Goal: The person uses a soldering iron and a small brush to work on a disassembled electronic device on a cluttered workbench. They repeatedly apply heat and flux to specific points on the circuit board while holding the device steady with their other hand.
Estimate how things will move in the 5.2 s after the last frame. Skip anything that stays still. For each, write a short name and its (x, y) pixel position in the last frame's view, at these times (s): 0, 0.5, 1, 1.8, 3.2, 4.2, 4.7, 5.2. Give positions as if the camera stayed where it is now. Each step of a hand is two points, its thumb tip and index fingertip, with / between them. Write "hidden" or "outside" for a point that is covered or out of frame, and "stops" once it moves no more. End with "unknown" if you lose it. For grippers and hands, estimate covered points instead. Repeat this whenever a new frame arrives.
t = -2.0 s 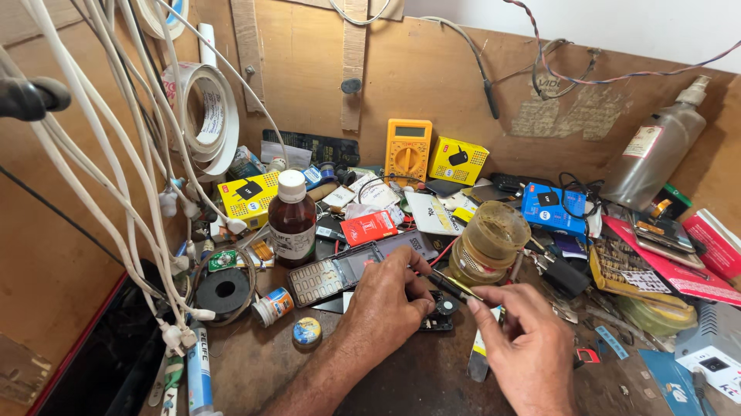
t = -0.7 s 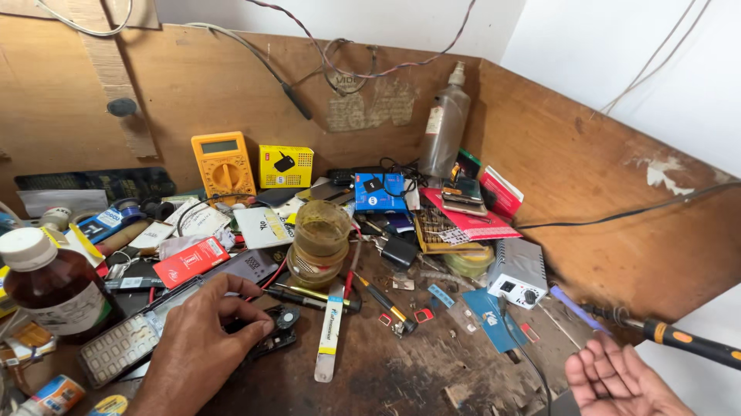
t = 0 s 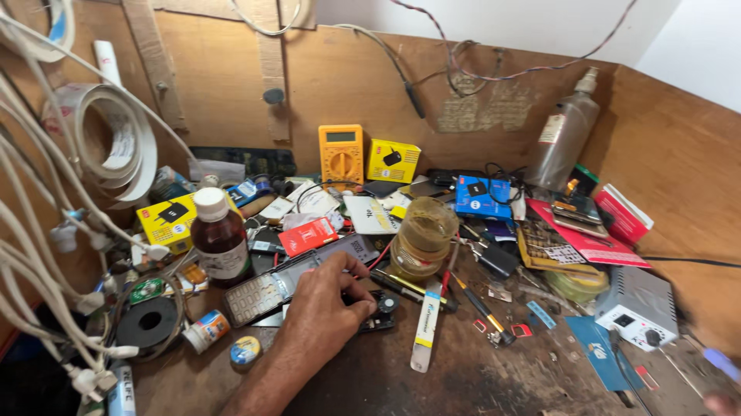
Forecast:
purple soldering iron: (722, 364) (565, 358) (533, 380) (521, 384) (559, 355) (505, 378) (519, 347) (495, 308)
right hand: (715, 343)/(706, 339) (551, 349)/(556, 344) (505, 366)/(503, 353) (491, 367)/(492, 356) (537, 335)/(520, 337) (487, 358)/(480, 361) (488, 329)/(476, 324) (457, 298)/(453, 284)

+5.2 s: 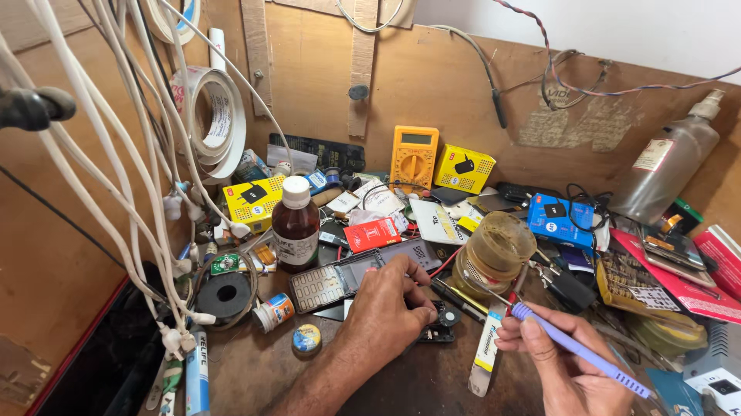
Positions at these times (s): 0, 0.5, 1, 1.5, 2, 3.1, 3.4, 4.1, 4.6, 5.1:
purple soldering iron: (572, 344) (559, 370) (547, 370) (543, 366) (539, 365) (549, 351) (544, 352) (538, 354) stops
right hand: (534, 326)/(529, 311) (515, 347)/(514, 336) (500, 348)/(502, 338) (495, 343)/(498, 332) (492, 344)/(496, 333) (499, 335)/(500, 323) (494, 339)/(497, 328) (489, 340)/(492, 328) stops

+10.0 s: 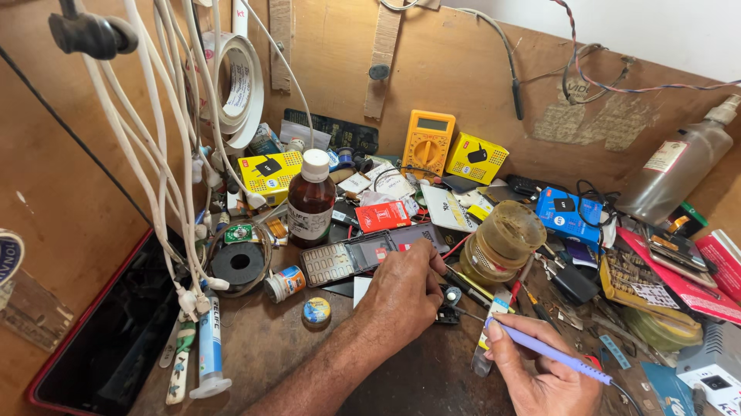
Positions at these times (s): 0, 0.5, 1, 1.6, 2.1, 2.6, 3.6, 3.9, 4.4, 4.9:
purple soldering iron: (542, 348) (565, 351) (556, 361) (555, 361) (553, 364) (553, 364) (541, 359) (533, 358) stops
right hand: (494, 332)/(499, 317) (513, 328)/(518, 315) (524, 323)/(525, 302) (528, 325)/(518, 302) (520, 326)/(516, 304) (525, 327)/(517, 303) (494, 332)/(498, 319) (488, 333)/(493, 320) stops

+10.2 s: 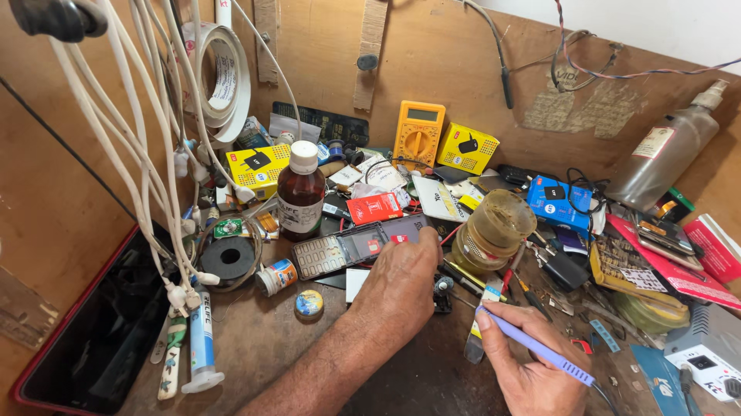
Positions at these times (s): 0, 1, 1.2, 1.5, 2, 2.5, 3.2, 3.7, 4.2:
purple soldering iron: (529, 342) (520, 343) (525, 343) (521, 343) (520, 343) (537, 348) (545, 349) (549, 353) (554, 354)
left hand: (416, 275)/(428, 259) (413, 276)/(426, 261) (413, 275)/(426, 260) (414, 275)/(426, 261) (414, 276)/(426, 260) (414, 276)/(426, 260) (414, 279)/(425, 259) (420, 277)/(427, 259) (430, 284)/(433, 254)
right hand: (484, 319)/(490, 304) (475, 322)/(480, 306) (478, 321)/(485, 307) (478, 323)/(483, 306) (477, 323)/(484, 306) (490, 319)/(497, 304) (498, 317)/(507, 300) (502, 318)/(511, 300) (507, 318)/(516, 302)

